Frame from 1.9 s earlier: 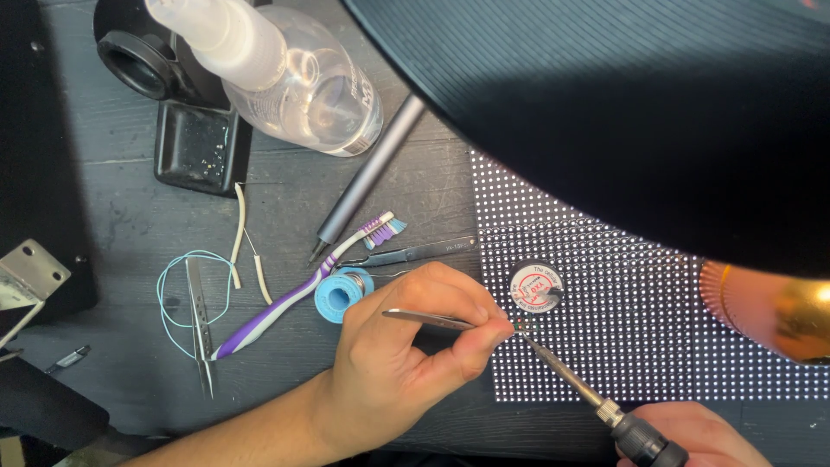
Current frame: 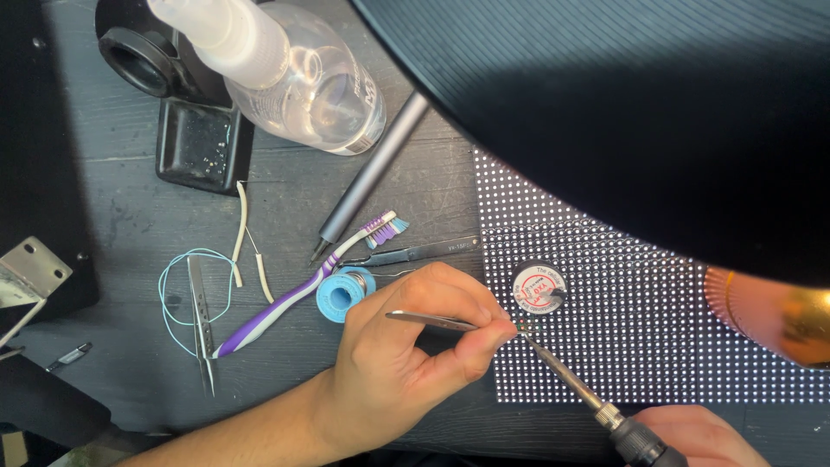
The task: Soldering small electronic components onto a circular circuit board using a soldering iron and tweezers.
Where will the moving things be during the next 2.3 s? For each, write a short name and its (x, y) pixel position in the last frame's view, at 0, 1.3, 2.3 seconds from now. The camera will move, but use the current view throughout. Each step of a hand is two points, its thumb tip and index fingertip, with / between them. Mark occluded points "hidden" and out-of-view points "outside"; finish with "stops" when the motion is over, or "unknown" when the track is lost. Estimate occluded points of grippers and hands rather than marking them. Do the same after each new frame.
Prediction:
right hand: outside (642, 453)/outside (643, 457)/outside

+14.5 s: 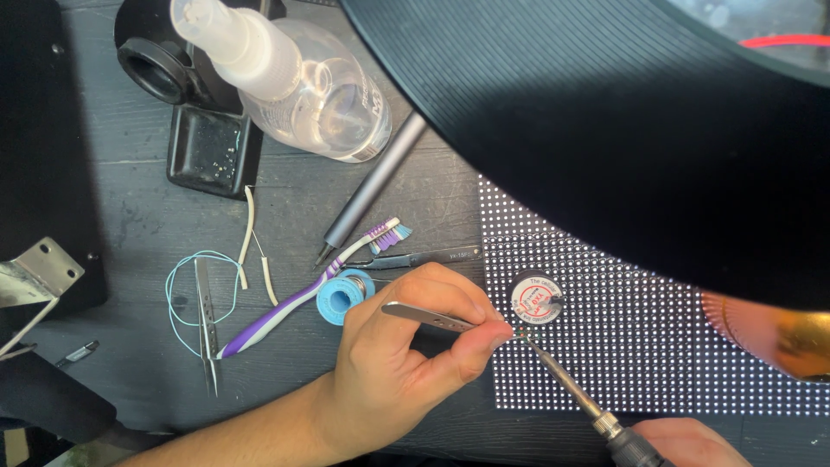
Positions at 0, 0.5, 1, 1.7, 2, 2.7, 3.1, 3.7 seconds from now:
curved metal tweezers with holes: (438, 319) (437, 318) (425, 354) (388, 381) stops
black-handled soldering iron: hidden hidden hidden (625, 440) (619, 439) (614, 450) (598, 436) (596, 435)
blue solder wire spool: (344, 297) (344, 297) (344, 297) (344, 297) (349, 345) (495, 424) (485, 414) (487, 390)
left hand: (506, 330)/(478, 316) (503, 327)/(481, 315) (487, 388)/(472, 351) (392, 435)/(346, 406) (358, 365)/(350, 325) (530, 380)/(540, 382) (517, 361)/(559, 360) (518, 342)/(542, 346)

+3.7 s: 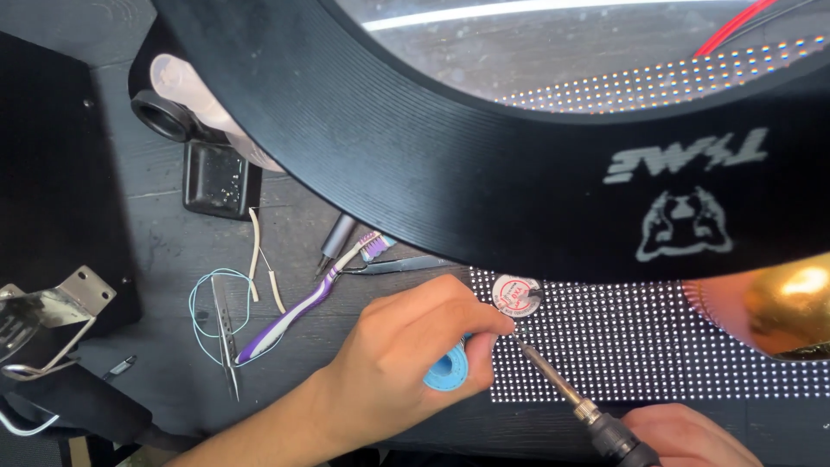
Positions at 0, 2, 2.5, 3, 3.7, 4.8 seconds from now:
blue solder wire spool: (446, 366) (437, 369) (435, 383) (429, 366) (344, 288) (347, 288)
left hand: (485, 324)/(500, 326) (465, 320)/(482, 320) (465, 330)/(483, 330) (473, 319)/(465, 317) (385, 272)/(353, 268) (392, 406)/(386, 373)

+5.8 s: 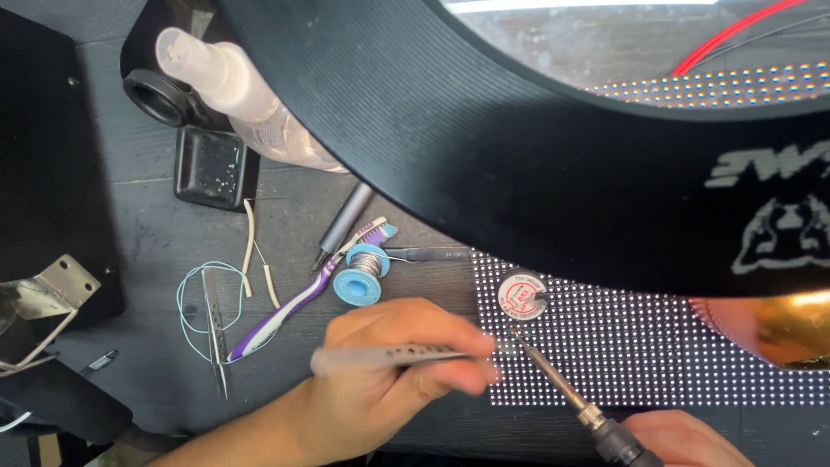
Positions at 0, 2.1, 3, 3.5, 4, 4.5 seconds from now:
curved metal tweezers with holes: (409, 354) (418, 334) (421, 349) outside hidden outside
black-handled soldering iron: (597, 422) hidden (614, 451) outside outside outside
left hand: (478, 380)/(484, 341) (497, 341)/(468, 325) (496, 353)/(466, 339) outside unknown

